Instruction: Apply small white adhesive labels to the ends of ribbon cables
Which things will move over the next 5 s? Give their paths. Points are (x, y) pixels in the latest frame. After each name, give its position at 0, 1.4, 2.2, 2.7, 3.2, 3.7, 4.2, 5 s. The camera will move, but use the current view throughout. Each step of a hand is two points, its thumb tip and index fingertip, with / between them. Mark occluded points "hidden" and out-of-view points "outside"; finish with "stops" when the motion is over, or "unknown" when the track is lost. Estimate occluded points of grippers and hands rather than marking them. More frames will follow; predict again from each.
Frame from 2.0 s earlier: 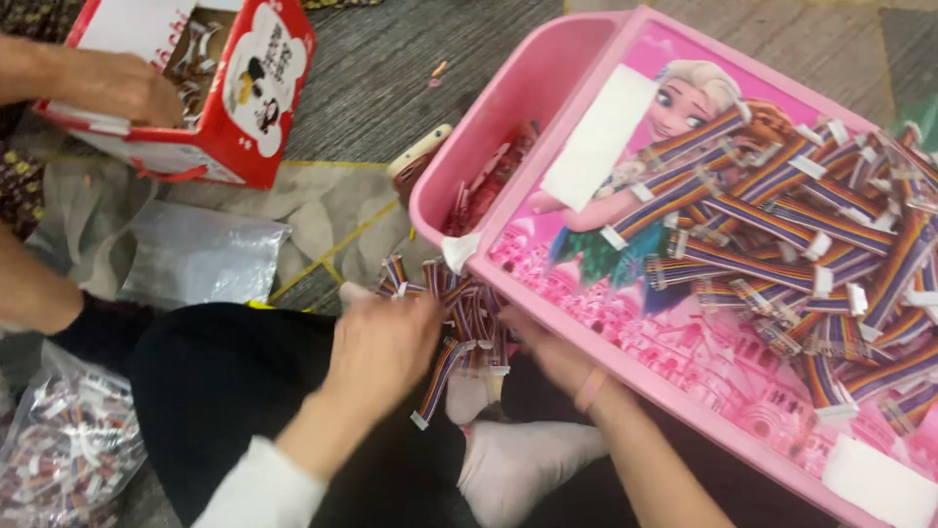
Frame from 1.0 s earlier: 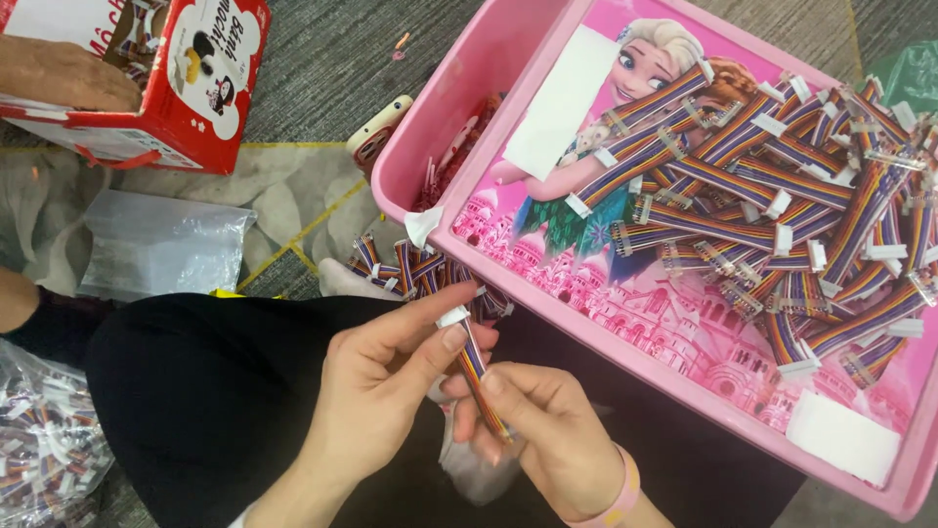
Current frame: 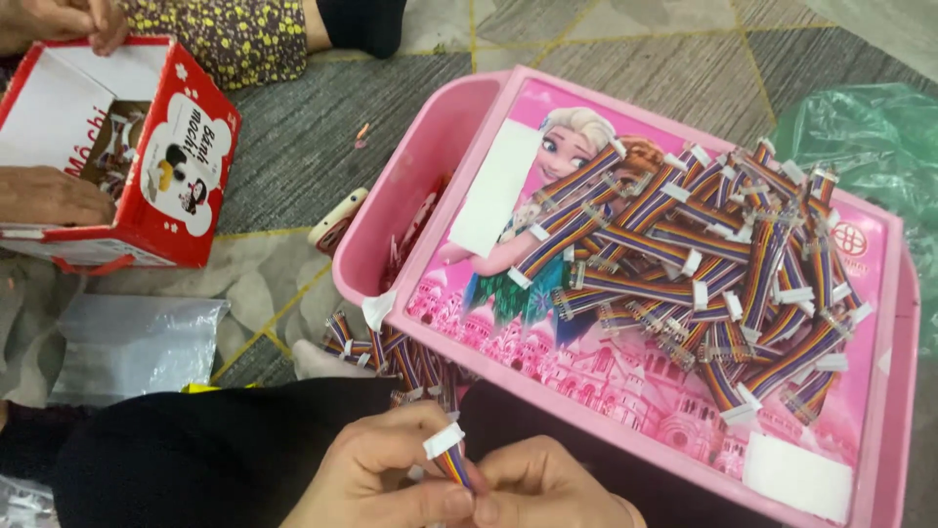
rainbow ribbon cable: (457, 469) (534, 351) (530, 342) (555, 353) (570, 365) (508, 361) (502, 352) (516, 422)
small white adhesive label: hidden hidden hidden (494, 381) (503, 385) (506, 401) (498, 387) (516, 417)
left hand: (464, 501)/(474, 485) (459, 223)/(462, 215) (473, 239)/(468, 231) (493, 398)/(483, 365) (484, 408)/(498, 369) (515, 408)/(504, 422) (520, 392)/(508, 407) (492, 443)/(501, 442)
right hand: (490, 506)/(472, 520) (551, 375)/(542, 357) (550, 372)/(544, 350) (569, 377)/(542, 358) (579, 393)/(546, 387) (536, 412)/(517, 372) (537, 409)/(529, 378) (534, 444)/(544, 433)

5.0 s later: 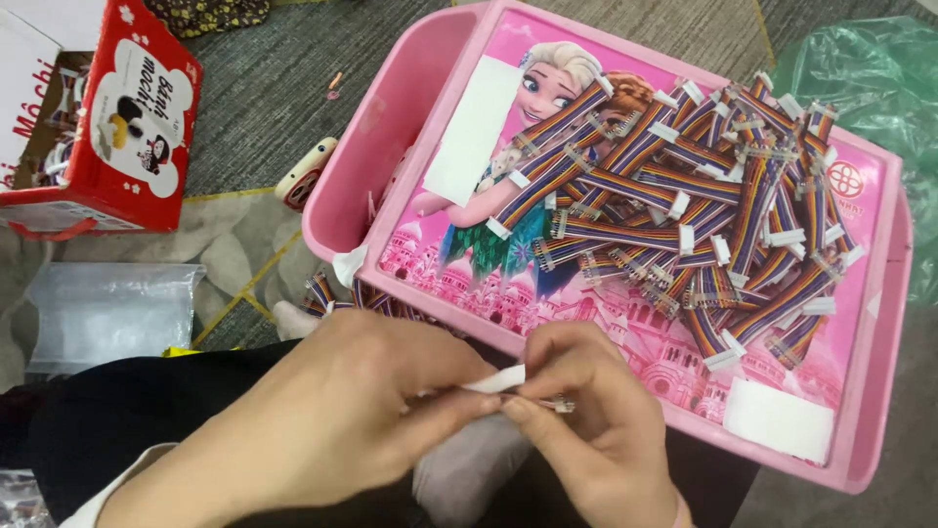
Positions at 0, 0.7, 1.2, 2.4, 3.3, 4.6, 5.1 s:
rainbow ribbon cable: (495, 387) (480, 408) (469, 409) (556, 301) stops
rainbow ribbon cable: (536, 195) (536, 195) (536, 195) (488, 337) (597, 312) (535, 345) (513, 328)
small white adhesive label: (495, 381) (480, 408) (469, 409) (555, 300) stops
left hand: (465, 410)/(475, 408) (460, 425)/(447, 414) (453, 413)/(448, 399) (484, 304)/(491, 290) (449, 202)/(449, 187) (451, 178)/(445, 170) (448, 158)/(443, 144)
right hand: (514, 409)/(523, 397) (501, 438)/(488, 414) (494, 422)/(482, 406) (512, 353)/(480, 326) (586, 349)/(578, 320) (546, 364)/(535, 351) (529, 345)/(513, 324)

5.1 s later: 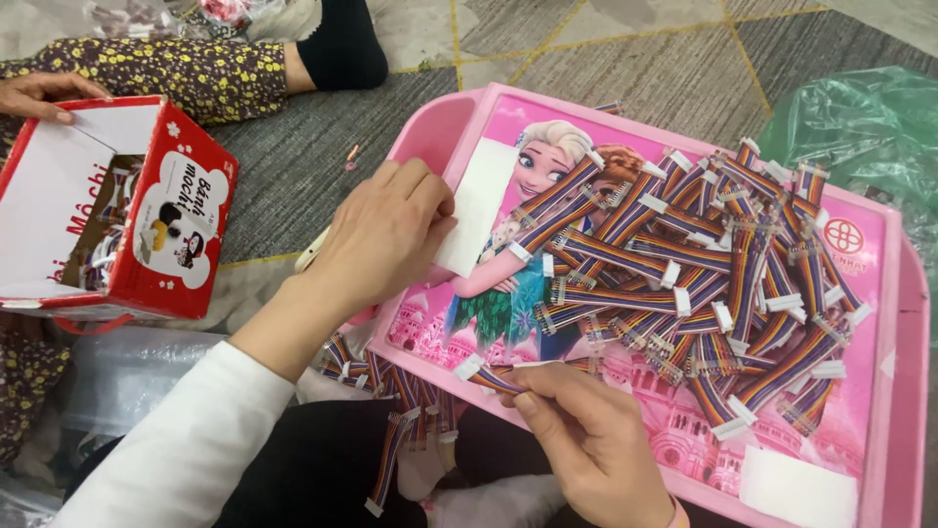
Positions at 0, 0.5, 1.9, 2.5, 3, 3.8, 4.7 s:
rainbow ribbon cable: (507, 386) (506, 381) (532, 365) (478, 375) (475, 408) (485, 465) (483, 456)
small white adhesive label: hidden hidden (469, 405) (468, 407) (475, 408) (477, 463) (483, 456)
left hand: (443, 222)/(438, 210) (446, 229)/(441, 218) (455, 420)/(476, 410) (488, 412)/(461, 435) (451, 355)/(455, 386) (459, 490)/(455, 475) (447, 460)/(447, 449)
right hand: (523, 403)/(507, 383) (524, 398)/(508, 379) (546, 393)/(521, 376) (509, 437)/(487, 393) (501, 447)/(498, 431) (502, 481)/(504, 437) (493, 476)/(481, 452)

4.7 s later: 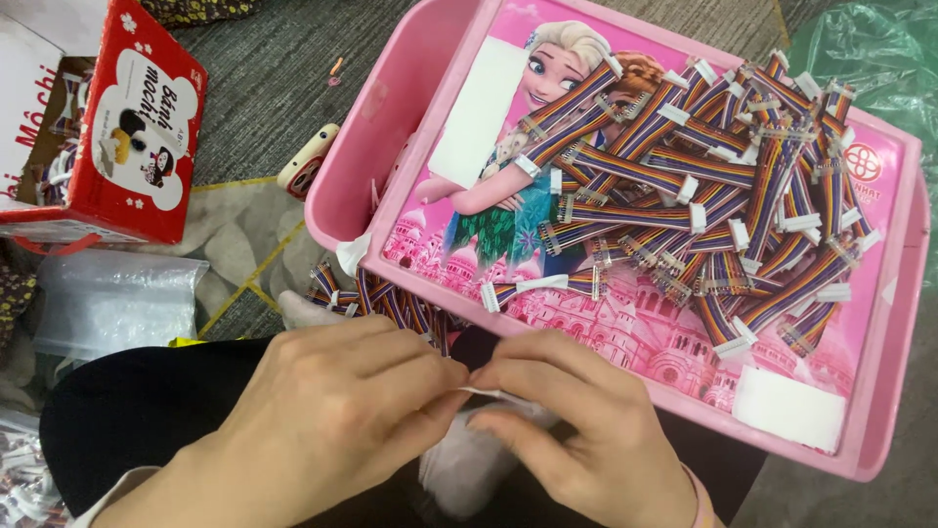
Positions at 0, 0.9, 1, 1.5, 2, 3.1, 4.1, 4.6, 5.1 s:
rainbow ribbon cable: (484, 393) (552, 303) (549, 308) (558, 301) (568, 293) stops
rainbow ribbon cable: (569, 138) (570, 142) (574, 144) (525, 311) (468, 373) (570, 299) (557, 297) (558, 294) (558, 287)
small white adhesive label: (484, 393) (549, 303) (549, 307) (556, 304) (564, 300) stops
small white adhesive label: hidden hidden hidden hidden hidden hidden (449, 177) (457, 197) (487, 313)
left hand: (446, 397)/(446, 385) (540, 188)/(511, 158) (537, 185)/(512, 162) (493, 260)/(521, 212) (466, 349)/(489, 315) (433, 144)/(429, 139) (432, 175)/(430, 138) (443, 227)/(446, 219) (488, 336)/(481, 267)
right hand: (494, 414)/(481, 390) (570, 324)/(564, 295) (569, 325)/(565, 294) (554, 331)/(552, 258) (505, 382)/(463, 392) (575, 336)/(568, 313) (561, 334)/(559, 309) (563, 332)/(566, 304) (566, 332)/(531, 324)

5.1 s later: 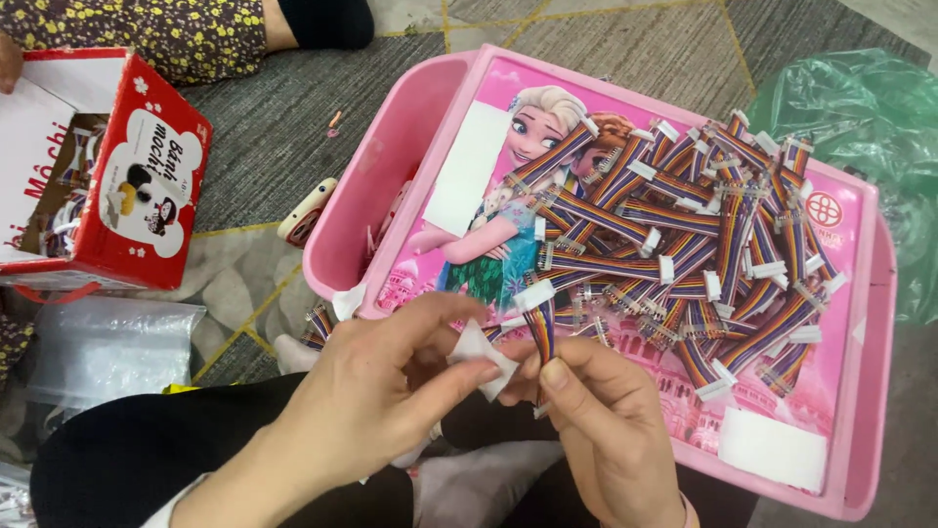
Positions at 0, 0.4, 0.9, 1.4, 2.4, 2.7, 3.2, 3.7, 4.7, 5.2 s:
rainbow ribbon cable: (545, 340) (540, 332) (497, 337) (488, 339) (510, 420) (504, 417) (505, 411) (518, 417) hidden hidden
rainbow ribbon cable: (605, 265) (605, 265) (605, 265) (605, 265) (605, 265) (605, 265) (605, 265) (605, 265) (606, 322) (521, 360)
small white adhesive label: (482, 358) (489, 393) (494, 375) (487, 365) (507, 419) (500, 417) (503, 411) (516, 418) hidden hidden
left hand: (483, 380)/(477, 314) (477, 391)/(487, 389) (513, 375)/(486, 397) (516, 356)/(488, 380) (486, 451)/(476, 438) (468, 441)/(476, 424) (476, 410)/(477, 401) (497, 421)/(491, 405) (639, 292)/(661, 253) (517, 332)/(532, 301)
right hand: (558, 375)/(525, 367) (556, 368)/(536, 348) (524, 395)/(504, 355) (523, 398)/(515, 374) (526, 440)/(511, 398) (522, 434)/(508, 413) (506, 431)/(502, 403) (523, 436)/(514, 412) (633, 351)/(640, 296) (538, 399)/(522, 406)

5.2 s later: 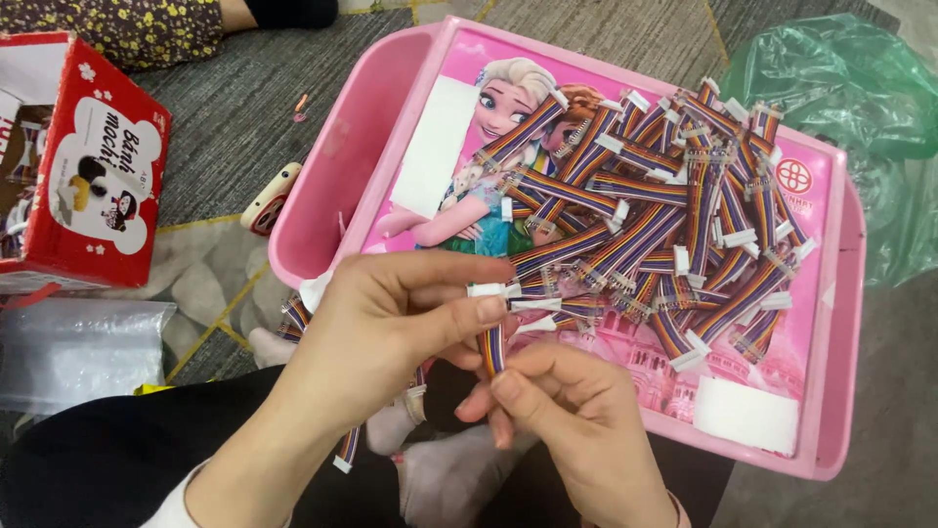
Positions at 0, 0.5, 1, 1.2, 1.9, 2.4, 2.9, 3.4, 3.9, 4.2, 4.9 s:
rainbow ribbon cable: (492, 346) (492, 368) (529, 344) (523, 343) (514, 338) (512, 337) (525, 326) (535, 348) (485, 327) (486, 327) (490, 371)
small white adhesive label: hidden hidden hidden hidden hidden (421, 187) (440, 336) (460, 386) (480, 374) (469, 360) (488, 345)
left hand: (487, 318)/(504, 284) (452, 371)/(455, 358) (393, 177)/(400, 169) (397, 175)/(402, 169) (405, 175)/(399, 167) (407, 188)/(404, 158) (411, 313)/(408, 295) (455, 411)/(435, 278) (493, 382)/(485, 391) (486, 359)/(469, 381) (445, 362)/(455, 383)
right hand: (513, 385)/(497, 392) (509, 418)/(495, 434) (539, 373)/(525, 355) (532, 372)/(519, 357) (525, 367)/(509, 356) (522, 366)/(509, 356) (531, 358)/(516, 344) (541, 371)/(509, 387) (507, 387)/(490, 342) (513, 387)/(483, 345) (513, 398)/(520, 375)

